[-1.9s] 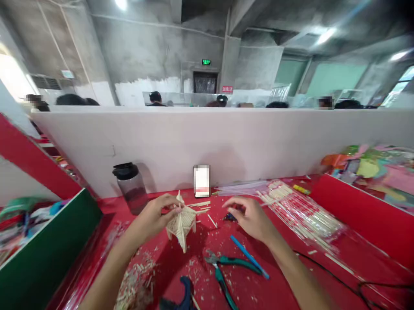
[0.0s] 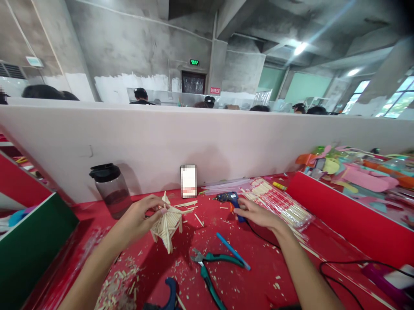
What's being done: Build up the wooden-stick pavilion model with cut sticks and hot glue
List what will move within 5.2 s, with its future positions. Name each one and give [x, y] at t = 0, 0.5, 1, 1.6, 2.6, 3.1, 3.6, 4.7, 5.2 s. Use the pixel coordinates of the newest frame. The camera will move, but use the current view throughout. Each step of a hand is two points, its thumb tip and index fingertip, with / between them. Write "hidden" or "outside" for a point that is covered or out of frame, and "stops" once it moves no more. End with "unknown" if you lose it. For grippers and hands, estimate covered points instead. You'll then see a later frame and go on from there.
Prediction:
blue hot glue gun: [232, 200] [235, 201] [230, 199] [227, 197] [225, 198] [224, 201] [223, 202] [203, 223] [202, 223]
wooden-stick pavilion model: [167, 220] [166, 215] [164, 211] [164, 211] [164, 211] [164, 211] [164, 211] [164, 214] [164, 215]
left hand: [166, 208]/[167, 211] [165, 203]/[167, 204] [186, 210]/[185, 200] [208, 228]/[209, 238] [215, 264]/[222, 281] [194, 217]/[190, 217] [179, 291]/outside [167, 205]/[168, 204] [167, 204]/[168, 205]
right hand: [233, 210]/[236, 210] [230, 211]/[228, 213] [227, 207]/[221, 215] [222, 204]/[217, 211] [220, 206]/[215, 213] [219, 210]/[214, 218] [220, 211]/[213, 214] [198, 227]/[202, 240] [198, 228]/[198, 239]

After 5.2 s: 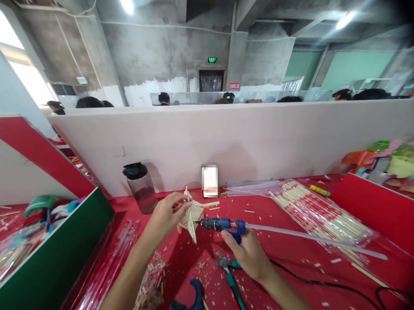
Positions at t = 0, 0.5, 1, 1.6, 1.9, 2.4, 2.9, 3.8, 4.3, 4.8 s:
blue hot glue gun: [228, 226] [229, 226] [229, 228] [229, 226] [228, 228] [228, 228] [229, 227] [230, 225] [236, 222] [231, 226]
right hand: [222, 230]/[223, 242] [224, 232]/[226, 243] [225, 233]/[225, 236] [225, 231]/[226, 237] [225, 233]/[225, 236] [225, 233]/[224, 235] [227, 232]/[229, 237] [227, 230]/[225, 236] [233, 227]/[233, 237] [228, 231]/[227, 234]

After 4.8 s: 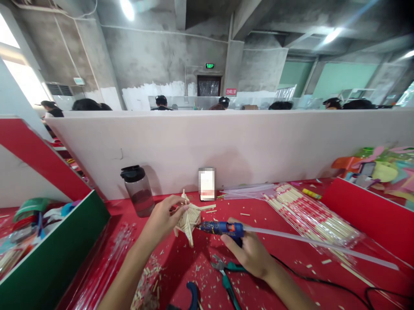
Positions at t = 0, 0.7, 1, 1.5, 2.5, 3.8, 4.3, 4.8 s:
blue hot glue gun: [226, 228] [225, 228] [226, 228] [227, 224] [246, 216] [240, 221] stops
right hand: [224, 233]/[223, 237] [223, 234]/[225, 238] [222, 233]/[222, 238] [223, 230]/[219, 234] [250, 225]/[249, 222] [193, 227]/[196, 231] [196, 233]/[199, 236] [206, 233]/[210, 248]

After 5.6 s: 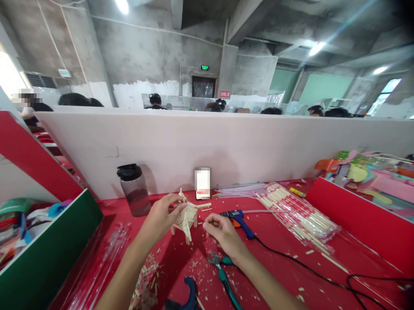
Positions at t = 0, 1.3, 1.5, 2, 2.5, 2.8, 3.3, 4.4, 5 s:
left hand: [185, 204]/[186, 204] [185, 204]/[186, 203] [185, 204]/[186, 203] [186, 204]/[186, 204] [185, 203]/[186, 204] [183, 202]/[183, 197] [209, 216]/[213, 216] [170, 223]/[170, 228] [152, 250]/[160, 254]
right hand: [202, 224]/[206, 231] [191, 224]/[193, 228] [191, 223]/[193, 229] [196, 239]/[197, 239] [209, 224]/[214, 233] [208, 223]/[208, 230] [213, 218]/[210, 221] [210, 227]/[214, 227] [199, 244]/[198, 245]

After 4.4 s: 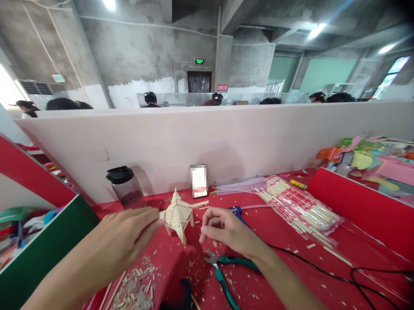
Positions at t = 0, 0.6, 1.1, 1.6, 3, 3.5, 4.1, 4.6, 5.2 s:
left hand: [157, 227]/[159, 232] [144, 255]/[153, 258] [162, 250]/[174, 242] [187, 267]/[185, 275] [183, 295]/[189, 291] [190, 295]/[189, 296] [188, 297]/[196, 290] [112, 295]/[120, 291] [164, 263]/[166, 260]
right hand: [201, 229]/[206, 228] [193, 246]/[192, 246] [183, 244]/[183, 244] outside [191, 299]/[193, 294] [192, 303]/[195, 305] [194, 283]/[195, 297] [196, 296]/[191, 299] [204, 281]/[200, 283]

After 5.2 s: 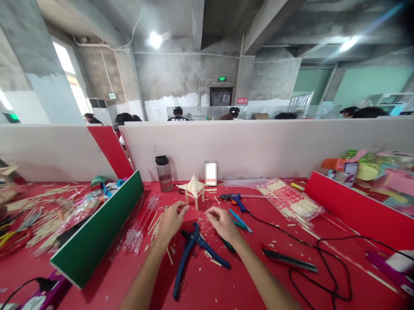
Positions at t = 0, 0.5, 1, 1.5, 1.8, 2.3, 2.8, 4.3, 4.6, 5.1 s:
left hand: [186, 206]/[187, 208] [190, 200]/[190, 205] [195, 200]/[194, 199] [193, 197]/[194, 199] [176, 187]/[177, 189] [164, 205]/[163, 206] [164, 215]/[165, 216] [168, 209]/[166, 211] [167, 208]/[166, 210] [171, 201]/[167, 208]
right hand: [208, 214]/[206, 217] [210, 207]/[211, 211] [205, 198]/[202, 199] [197, 199]/[197, 197] [197, 199]/[198, 198] [215, 194]/[214, 194] [214, 191]/[211, 179] [207, 187]/[206, 188] [212, 203]/[212, 205] [213, 200]/[218, 206]

